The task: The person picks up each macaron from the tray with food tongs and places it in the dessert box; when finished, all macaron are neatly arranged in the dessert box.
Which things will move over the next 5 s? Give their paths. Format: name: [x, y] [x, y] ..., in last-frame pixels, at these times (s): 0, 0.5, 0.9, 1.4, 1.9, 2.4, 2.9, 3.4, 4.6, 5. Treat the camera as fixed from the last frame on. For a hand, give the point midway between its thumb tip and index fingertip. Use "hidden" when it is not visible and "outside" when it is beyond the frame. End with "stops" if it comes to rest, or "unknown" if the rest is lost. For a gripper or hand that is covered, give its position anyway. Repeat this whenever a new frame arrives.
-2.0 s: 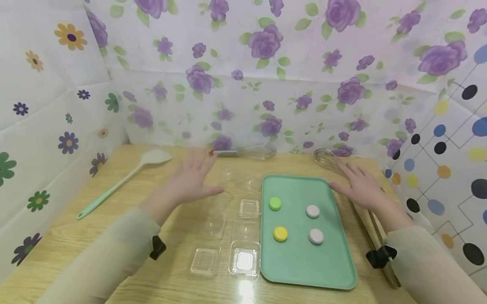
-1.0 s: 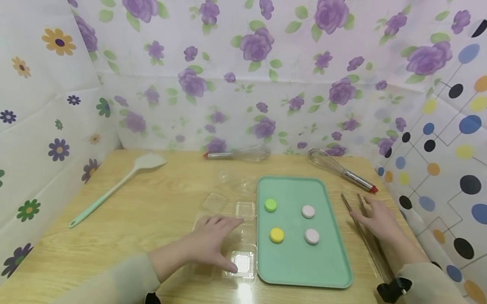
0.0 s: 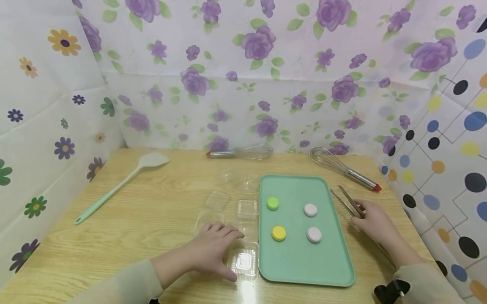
metal food tongs: [370, 227] [363, 232] [366, 238] [366, 241] [344, 237] [319, 245] [303, 252] [298, 253] [303, 248] [322, 238]
pale pink macaron: [314, 235] [314, 235] [314, 235] [312, 234] [292, 232] [269, 249] [253, 258] [249, 259] [244, 264] [244, 264]
left hand: [239, 253] [238, 252] [239, 254] [237, 255] [237, 256] [237, 257] [237, 257] [237, 258] [237, 256] [227, 253]
right hand: [346, 208] [328, 223] [331, 232] [326, 237] [309, 236] [286, 247] [272, 256] [268, 257] [272, 252] [287, 236]

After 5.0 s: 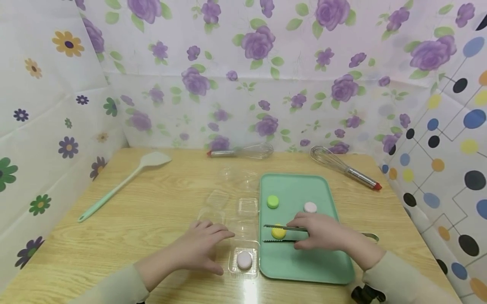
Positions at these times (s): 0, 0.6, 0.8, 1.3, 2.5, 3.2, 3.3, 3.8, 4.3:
metal food tongs: [321, 236] [332, 235] [331, 235] [329, 232] [255, 244] [251, 246] [251, 246] [268, 238] [318, 221]
yellow macaron: [279, 231] [279, 231] [278, 230] [276, 227] [204, 253] [204, 257] stops
left hand: [227, 250] [204, 251] [201, 253] [198, 253] [198, 253] [196, 253] [197, 253] [198, 248] [219, 214]
right hand: [287, 234] [297, 232] [297, 233] [295, 230] [227, 248] [224, 252] [224, 252] [239, 241] [285, 217]

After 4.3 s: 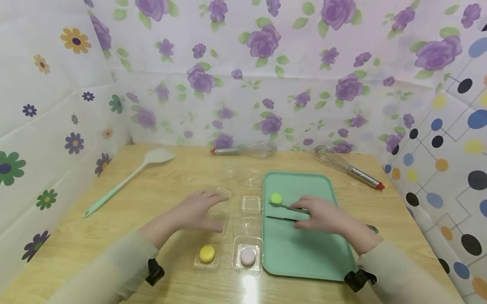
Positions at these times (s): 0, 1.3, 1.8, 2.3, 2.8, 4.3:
metal food tongs: [322, 220] [352, 213] [312, 201] [296, 201] [294, 200] [322, 202]
pale pink macaron: hidden [303, 199] [268, 193] [254, 197] stops
left hand: [224, 211] [244, 196] [245, 195] [244, 195] [244, 196] [213, 189]
right hand: [288, 215] [317, 206] [282, 198] [268, 201] [265, 200] [292, 199]

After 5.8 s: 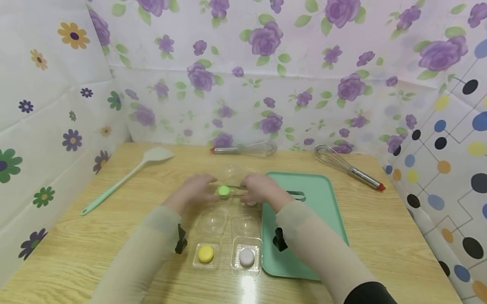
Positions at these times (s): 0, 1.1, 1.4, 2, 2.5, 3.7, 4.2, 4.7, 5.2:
metal food tongs: [263, 193] [305, 191] [343, 199] [377, 224] [382, 227] [386, 229] stops
left hand: [216, 188] [217, 188] [218, 184] [221, 182] [227, 181] [241, 184] [242, 179] stops
right hand: [238, 193] [279, 187] [316, 191] [350, 203] [352, 207] [259, 179] [259, 173] [263, 171] [264, 172]

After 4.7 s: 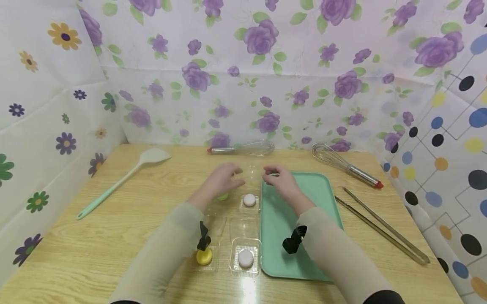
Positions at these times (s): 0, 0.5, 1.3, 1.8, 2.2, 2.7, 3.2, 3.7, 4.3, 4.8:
clear plastic dome lid: [253, 175] [253, 175] [250, 176] [249, 177] [249, 179] [252, 182] [250, 193] stops
left hand: [241, 176] [241, 176] [241, 176] [241, 176] [245, 175] [245, 178] [242, 191] stops
right hand: [261, 171] [261, 172] [260, 173] [256, 172] [256, 173] [256, 180] [254, 193] stops

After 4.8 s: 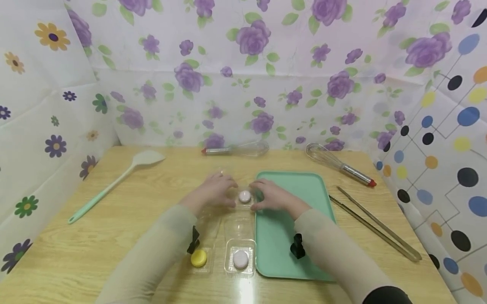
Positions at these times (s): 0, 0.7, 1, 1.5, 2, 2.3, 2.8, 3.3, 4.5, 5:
clear plastic dome lid: [239, 227] [239, 227] [239, 227] [240, 226] [242, 225] [241, 221] [241, 210] [245, 201] [248, 206] [245, 222]
left hand: [235, 195] [226, 220] [229, 222] [231, 222] [234, 221] [235, 219] [233, 209] [231, 202] [238, 202] [236, 217]
right hand: [248, 194] [248, 216] [247, 221] [247, 223] [247, 222] [244, 223] [243, 217] [257, 197] [252, 206] [250, 221]

